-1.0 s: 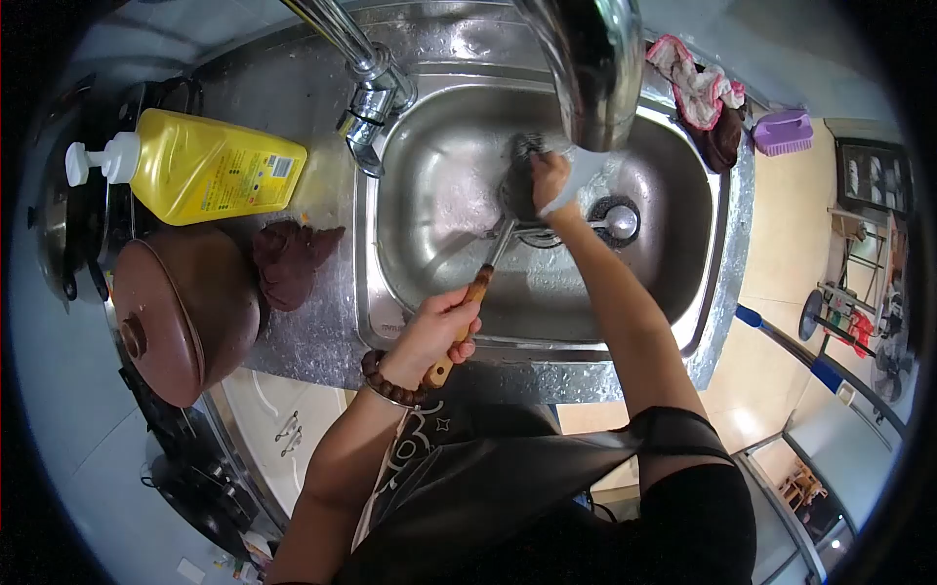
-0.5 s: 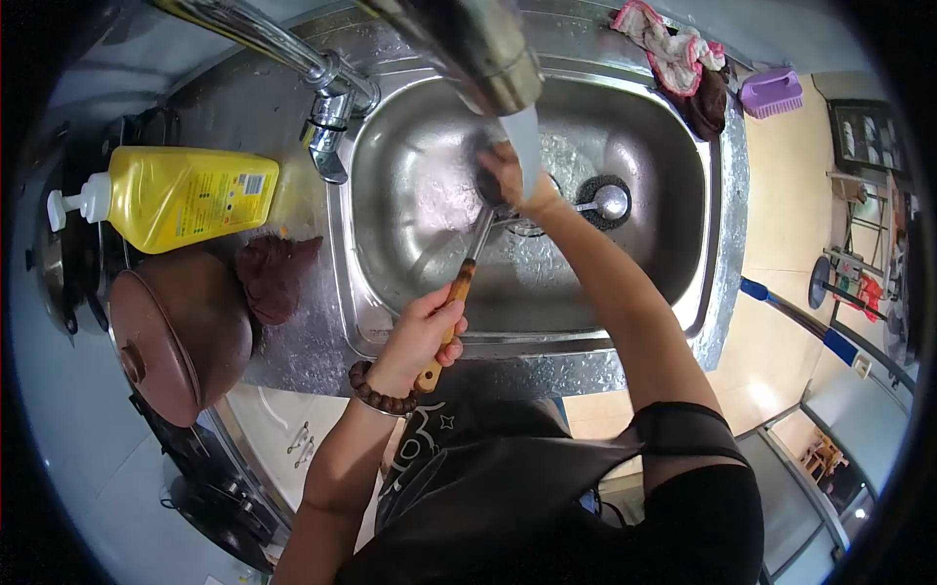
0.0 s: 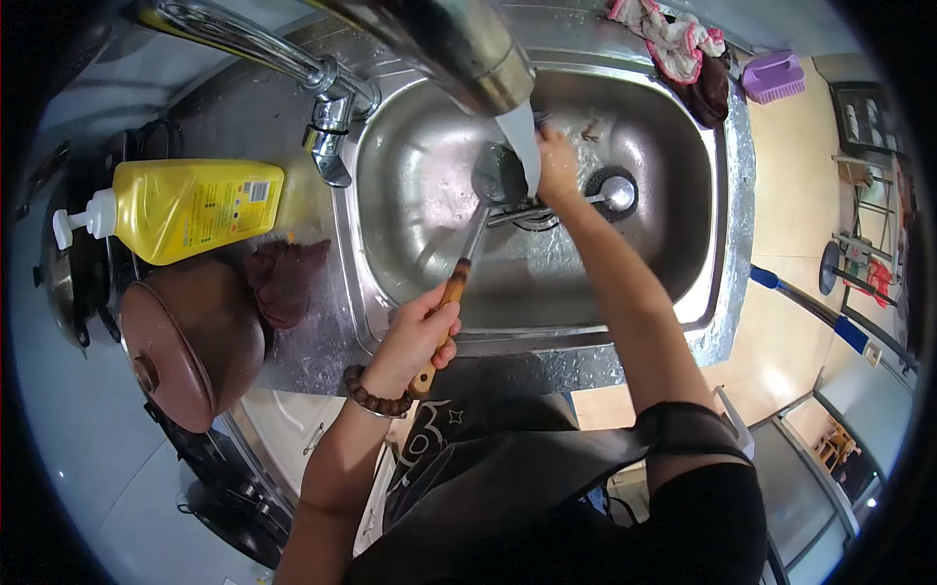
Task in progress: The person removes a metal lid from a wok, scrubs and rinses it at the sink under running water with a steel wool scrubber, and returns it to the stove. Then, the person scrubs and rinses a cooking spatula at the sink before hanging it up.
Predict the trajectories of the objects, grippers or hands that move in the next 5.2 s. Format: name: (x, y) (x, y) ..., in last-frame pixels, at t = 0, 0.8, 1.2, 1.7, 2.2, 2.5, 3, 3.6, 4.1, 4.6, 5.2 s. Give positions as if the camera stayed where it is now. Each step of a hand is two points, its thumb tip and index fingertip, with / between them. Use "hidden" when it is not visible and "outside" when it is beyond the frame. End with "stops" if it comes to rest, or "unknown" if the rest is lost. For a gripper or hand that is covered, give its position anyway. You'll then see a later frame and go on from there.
metal spatula with wooden handle: (466, 256) (475, 233) (513, 192) (515, 195) (451, 230) (481, 237) (502, 235) (489, 242) (480, 249) (490, 235) (485, 254)
steel wool scrubber: (540, 129) (516, 238) (542, 249) (540, 195) (538, 159) (537, 256) (572, 160) (550, 164) (575, 168) (570, 161) (564, 154)
left hand: (457, 304)/(465, 284) (468, 275)/(475, 260) (495, 230)/(497, 208) (444, 247)/(487, 206) (423, 251)/(430, 224) (521, 214)/(521, 212) (539, 229)/(525, 230) (527, 234)/(526, 224) (505, 169)/(516, 189) (530, 223)/(521, 212) (530, 240)/(517, 242)
right hand: (531, 150)/(524, 134) (495, 191)/(493, 180) (523, 170)/(517, 159) (520, 193)/(514, 178) (532, 177)/(539, 163) (515, 193)/(520, 170) (549, 173)/(548, 155) (538, 150)/(533, 147) (560, 170)/(559, 156) (538, 196)/(532, 174) (549, 166)/(544, 155)

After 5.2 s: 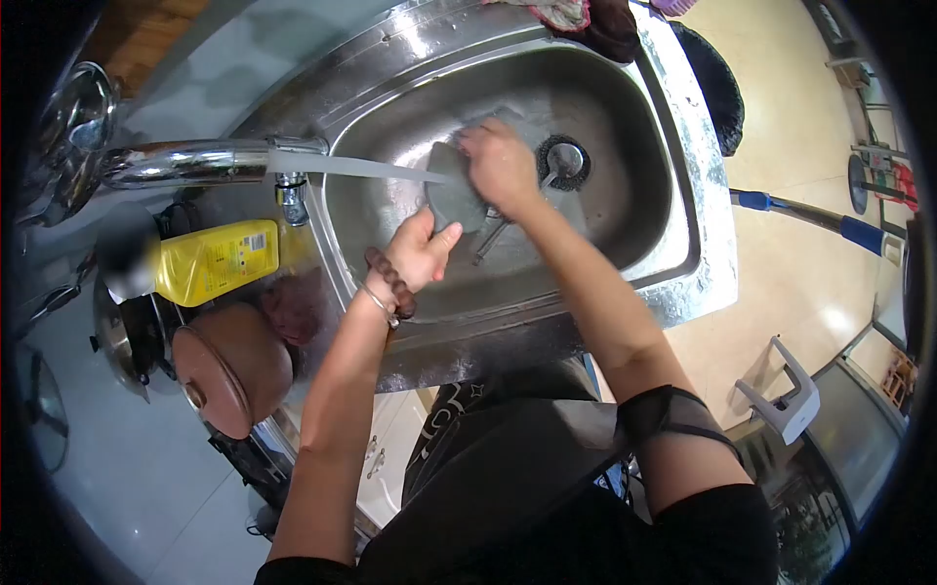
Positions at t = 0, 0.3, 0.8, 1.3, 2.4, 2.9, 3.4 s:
metal spatula with wooden handle: (422, 249) (361, 247) (391, 196) (487, 208) hidden hidden hidden
steel wool scrubber: (464, 143) (479, 223) (479, 223) (479, 223) (479, 223) (479, 223) hidden
left hand: (456, 226)/(450, 232) (438, 226)/(428, 223) (363, 217)/(357, 195) (412, 213)/(392, 200) outside unknown
right hand: (468, 157)/(464, 149) (477, 151)/(466, 171) (522, 144)/(509, 140) (472, 223)/(464, 204) unknown

